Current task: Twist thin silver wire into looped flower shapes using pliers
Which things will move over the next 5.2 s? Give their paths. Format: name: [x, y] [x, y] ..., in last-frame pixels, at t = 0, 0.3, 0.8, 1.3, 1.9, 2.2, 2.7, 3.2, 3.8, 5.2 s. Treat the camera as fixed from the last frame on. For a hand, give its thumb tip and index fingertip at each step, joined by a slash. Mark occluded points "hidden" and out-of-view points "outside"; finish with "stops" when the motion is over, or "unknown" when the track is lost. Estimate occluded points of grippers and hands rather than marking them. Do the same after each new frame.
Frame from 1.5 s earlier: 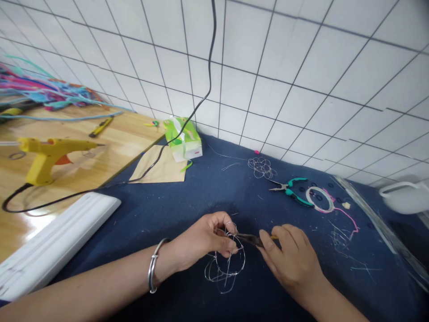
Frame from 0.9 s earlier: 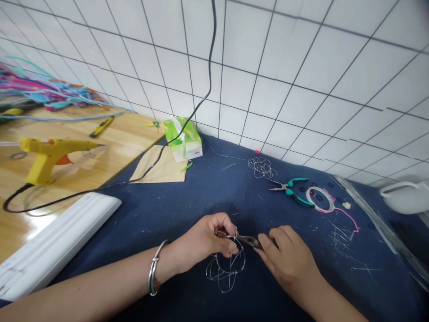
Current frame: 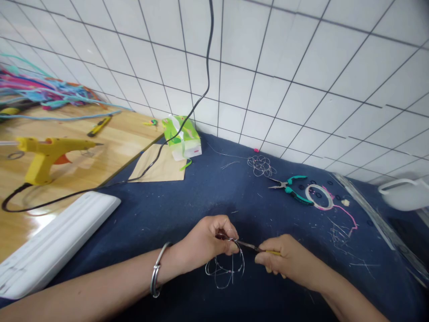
yellow-handled pliers: [260, 250] [261, 253] [266, 250] [260, 258] [254, 246] [251, 245] [252, 244] [247, 246] [245, 248] [255, 248]
looped silver wire flower: [225, 260] [226, 261] [226, 254] [222, 256] [218, 258] [216, 261] [216, 263] [214, 266] [212, 271] [219, 276]
left hand: [238, 250]/[232, 240] [238, 249]/[233, 239] [238, 243]/[234, 230] [237, 233]/[232, 232] [233, 226]/[231, 230] [232, 230]/[232, 231] [229, 232]/[231, 232] [227, 236]/[230, 232] [227, 239]/[229, 233] [222, 248]/[232, 240]
right hand: [259, 257]/[268, 273] [258, 256]/[259, 270] [266, 257]/[275, 271] [263, 262]/[263, 264] [261, 251]/[258, 237] [256, 249]/[253, 237] [255, 248]/[254, 236] [263, 246]/[251, 234] [260, 251]/[249, 237] [254, 254]/[253, 246]

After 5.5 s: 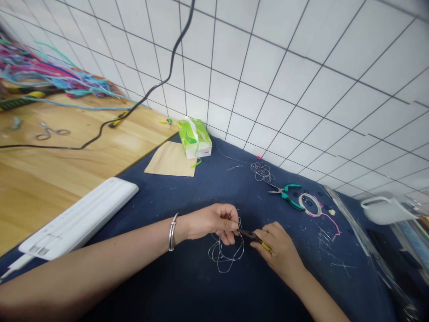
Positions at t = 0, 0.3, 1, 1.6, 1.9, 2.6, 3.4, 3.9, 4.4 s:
looped silver wire flower: [227, 247] [224, 244] [226, 244] [234, 244] [235, 243] stops
left hand: [239, 226]/[238, 225] [239, 223]/[238, 224] [239, 221]/[236, 221] [239, 216]/[235, 221] [240, 216]/[236, 222] [241, 218]/[237, 222] stops
right hand: [255, 241]/[254, 236] [257, 241]/[256, 236] [261, 242]/[259, 230] [259, 239]/[259, 226] [262, 239]/[259, 226] [261, 239]/[260, 229] stops

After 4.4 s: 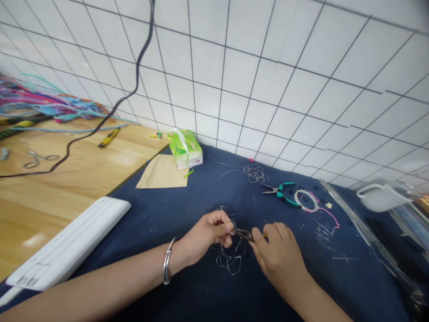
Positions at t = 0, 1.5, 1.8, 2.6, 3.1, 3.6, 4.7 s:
right hand: [256, 241]/[255, 231] [257, 242]/[257, 234] [257, 243]/[257, 235] [264, 241]/[257, 230] [267, 241]/[255, 230] [264, 238]/[254, 228] [259, 240]/[255, 229]

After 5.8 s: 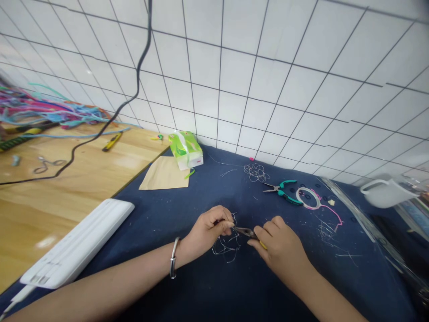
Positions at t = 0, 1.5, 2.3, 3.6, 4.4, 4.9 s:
looped silver wire flower: [227, 240] [227, 240] [234, 242] [232, 241] [234, 242] [235, 230]
right hand: [253, 240]/[257, 236] [259, 242]/[261, 237] [258, 238]/[259, 233] [257, 243]/[263, 247] [261, 238]/[265, 240] [259, 240]/[262, 239]

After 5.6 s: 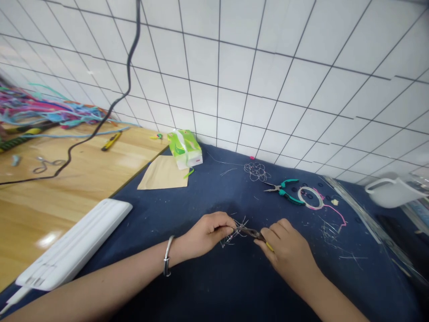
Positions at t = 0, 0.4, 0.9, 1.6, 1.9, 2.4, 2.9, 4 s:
looped silver wire flower: [233, 233] [232, 233] [233, 231] [240, 227] [241, 227] [242, 229] [242, 230] [243, 223]

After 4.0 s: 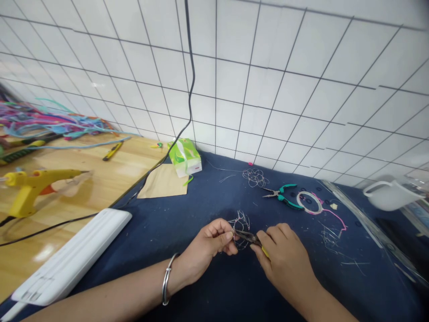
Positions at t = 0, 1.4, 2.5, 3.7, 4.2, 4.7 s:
yellow-handled pliers: [255, 240] [256, 236] [246, 241] stops
looped silver wire flower: [240, 230] [237, 227] [237, 222] [239, 221] stops
right hand: [257, 245]/[259, 241] [257, 240]/[258, 235] [249, 248]/[252, 239] [248, 251]/[250, 248] [248, 249]/[252, 247] [248, 249]/[251, 242]

